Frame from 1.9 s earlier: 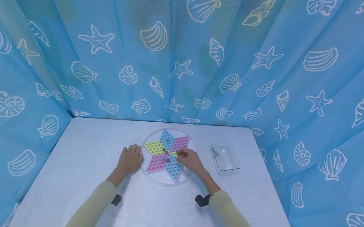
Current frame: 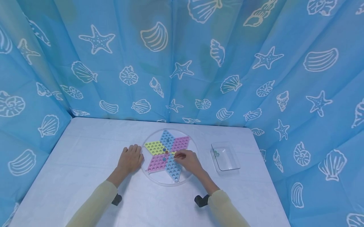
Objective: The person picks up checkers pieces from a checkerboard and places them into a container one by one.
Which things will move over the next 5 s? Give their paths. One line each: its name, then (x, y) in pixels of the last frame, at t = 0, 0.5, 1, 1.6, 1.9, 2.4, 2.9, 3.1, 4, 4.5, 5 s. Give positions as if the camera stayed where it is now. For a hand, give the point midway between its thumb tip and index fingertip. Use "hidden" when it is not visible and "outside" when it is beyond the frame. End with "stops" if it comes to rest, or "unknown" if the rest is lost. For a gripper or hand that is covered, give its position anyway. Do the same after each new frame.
reddish-brown marble: (175, 158) (185, 155) (198, 153) (213, 152) (216, 154) (218, 157) stops
right hand: (178, 156) (187, 153) (200, 151) (215, 150) (219, 151) (220, 154) (219, 157) (219, 157) (219, 156) (218, 150) (205, 145)

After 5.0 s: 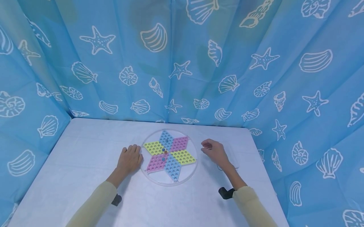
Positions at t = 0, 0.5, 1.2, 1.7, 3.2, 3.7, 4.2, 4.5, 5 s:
light blue marble: (163, 160) (163, 160) (163, 160) (163, 160) (171, 154) (187, 149) (203, 148) (209, 149) (219, 151)
right hand: (204, 145) (186, 152) (173, 158) (169, 157) (174, 153) (189, 148) (204, 147) (211, 147) (221, 150)

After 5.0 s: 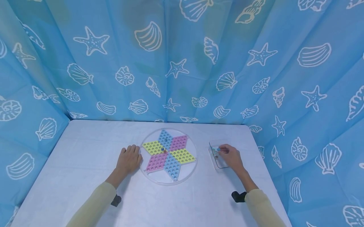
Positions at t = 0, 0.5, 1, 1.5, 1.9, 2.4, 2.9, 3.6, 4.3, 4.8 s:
right hand: (220, 148) (220, 148) (218, 147) (217, 146) (217, 146) (217, 146) (217, 140) (192, 143) (174, 151) (169, 151)

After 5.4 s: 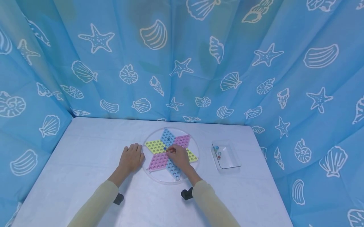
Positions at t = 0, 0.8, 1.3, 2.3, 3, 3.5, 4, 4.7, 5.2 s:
red marble: (167, 151) (176, 150) (192, 148) (216, 149) (221, 152) (221, 151) (220, 150) stops
right hand: (171, 149) (179, 150) (194, 146) (217, 147) (223, 150) (223, 150) (222, 148) stops

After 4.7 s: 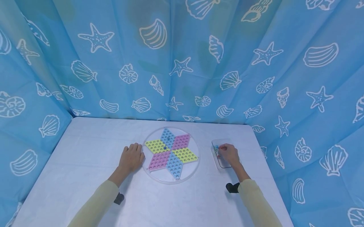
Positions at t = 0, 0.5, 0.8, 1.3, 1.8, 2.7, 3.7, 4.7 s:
dark blue marble: (165, 148) (165, 148) (165, 148) (165, 148) (165, 148) (165, 148) (165, 148) (172, 146)
right hand: (221, 148) (221, 147) (221, 146) (217, 139) (199, 139) (177, 146) (169, 147) (175, 144)

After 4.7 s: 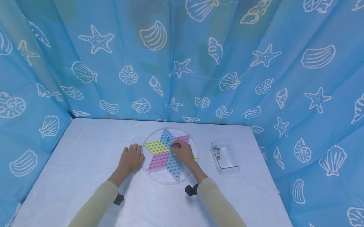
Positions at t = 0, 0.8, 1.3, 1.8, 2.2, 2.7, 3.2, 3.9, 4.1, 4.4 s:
dark blue marble: (172, 146) (187, 144) (199, 146) (213, 148) (218, 150) (220, 152) stops
right hand: (175, 145) (190, 143) (202, 145) (214, 147) (220, 149) (222, 152) stops

